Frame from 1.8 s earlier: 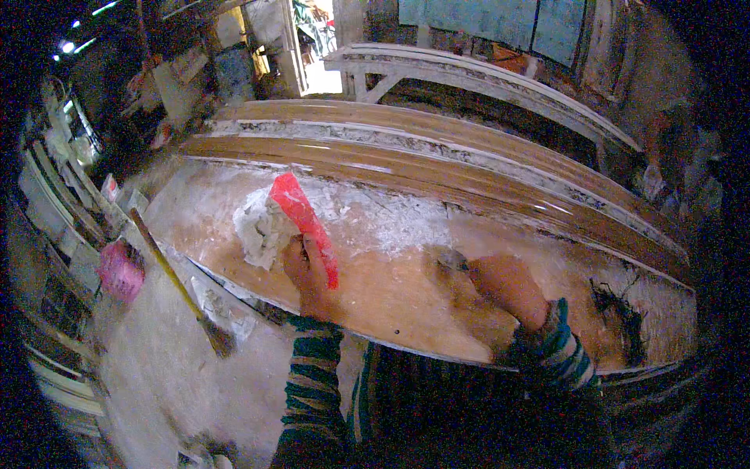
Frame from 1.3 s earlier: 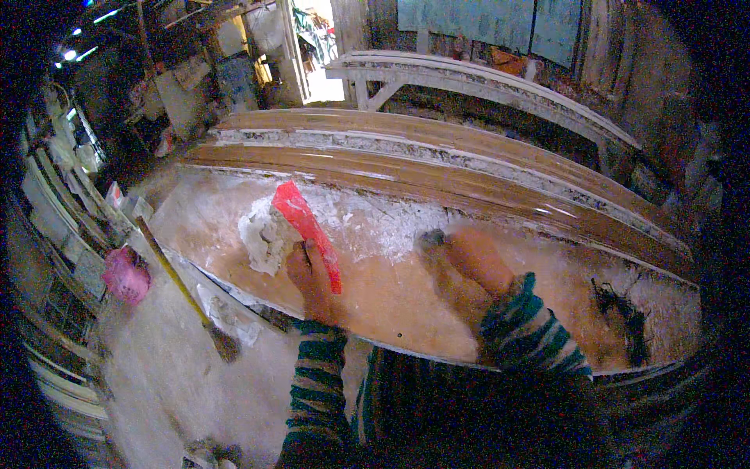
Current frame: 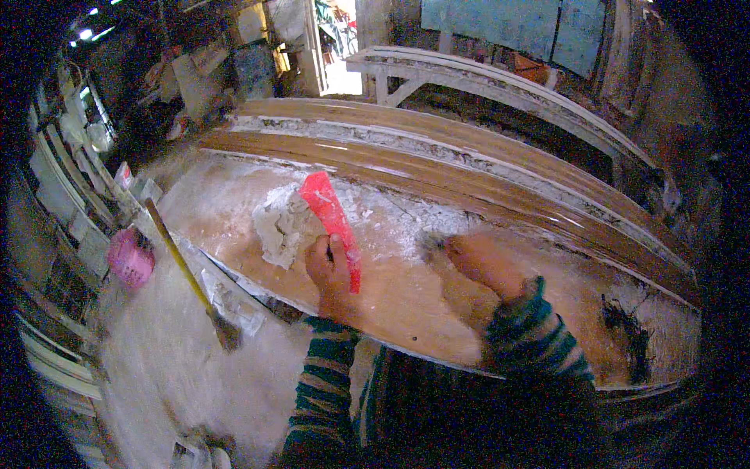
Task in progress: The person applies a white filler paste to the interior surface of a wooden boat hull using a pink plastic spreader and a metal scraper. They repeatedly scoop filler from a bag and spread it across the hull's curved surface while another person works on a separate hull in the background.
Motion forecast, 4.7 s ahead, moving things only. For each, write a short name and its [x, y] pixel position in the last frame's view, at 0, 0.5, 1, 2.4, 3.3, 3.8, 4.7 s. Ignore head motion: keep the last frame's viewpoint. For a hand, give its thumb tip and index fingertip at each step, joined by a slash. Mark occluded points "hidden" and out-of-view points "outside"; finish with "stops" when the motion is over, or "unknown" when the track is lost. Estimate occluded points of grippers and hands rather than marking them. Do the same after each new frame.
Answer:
metal scraper: [436, 243] [422, 250] [432, 248] [408, 223] [417, 242] [401, 217] [401, 219]
right hand: [444, 256]/[447, 256] [433, 264]/[437, 262] [445, 262]/[447, 260] [415, 233]/[418, 232] [427, 251]/[434, 249] [408, 224]/[417, 225] [403, 228]/[414, 230]

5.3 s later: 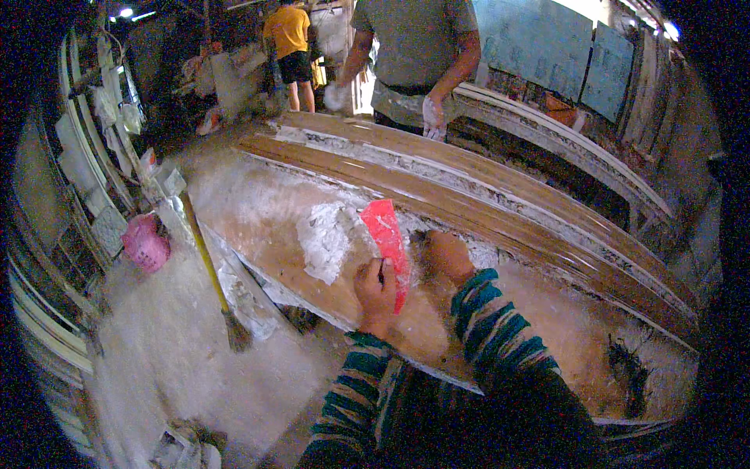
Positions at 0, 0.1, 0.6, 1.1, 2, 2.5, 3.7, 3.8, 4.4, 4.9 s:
pink plastic spreader: [390, 246] [390, 247] [391, 246] [387, 244] [386, 243] [383, 244] [473, 277] [480, 282] [443, 272] [480, 285]
metal scraper: [422, 238] [423, 237] [449, 299] [436, 290] [524, 290] [474, 260] [562, 271] [564, 269] [552, 271] [550, 273]
left hand: [390, 260]/[385, 270] [392, 260]/[387, 269] [389, 260]/[387, 268] [386, 259]/[383, 267] [384, 259]/[382, 270] [383, 259]/[380, 268] [466, 291]/[460, 283] [472, 293]/[464, 284] [442, 269]/[430, 262] [481, 280]/[469, 270]
right hand: [423, 246]/[432, 247] [425, 246]/[433, 246] [462, 312]/[465, 306] [445, 299]/[451, 294] [534, 310]/[538, 292] [468, 271]/[476, 261] [563, 293]/[558, 288] [563, 293]/[559, 288] [555, 297]/[551, 292] [555, 299]/[551, 296]

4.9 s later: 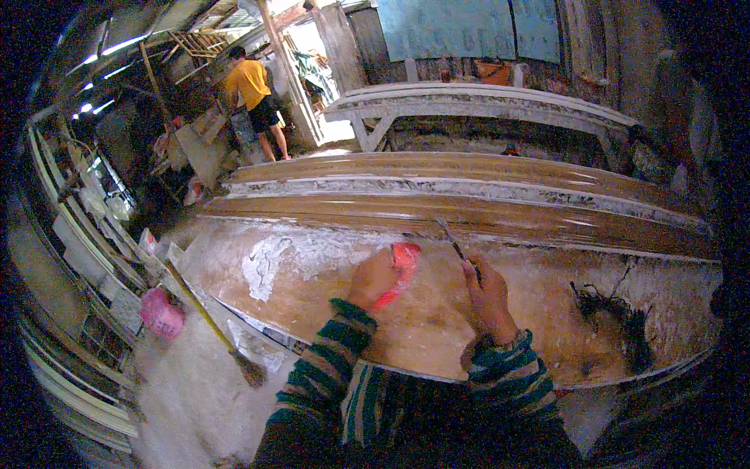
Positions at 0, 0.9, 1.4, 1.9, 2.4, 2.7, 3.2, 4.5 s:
pink plastic spreader: [402, 272] [396, 269] [347, 267] [351, 264] [399, 280] [336, 270] [397, 276] [277, 258]
metal scraper: [452, 240] [450, 249] [441, 252] [446, 253] [444, 254] [445, 256] [440, 260] [438, 259]
left hand: [399, 267]/[389, 260] [392, 261]/[387, 255] [350, 261]/[345, 261] [350, 274]/[347, 273] [388, 287]/[388, 277] [334, 279]/[332, 273] [387, 281]/[385, 276] [275, 263]/[276, 255]
right hand: [465, 265]/[467, 263] [461, 268]/[466, 268] [455, 272]/[459, 270] [458, 272]/[462, 267] [457, 273]/[460, 267] [457, 275]/[460, 270] stops

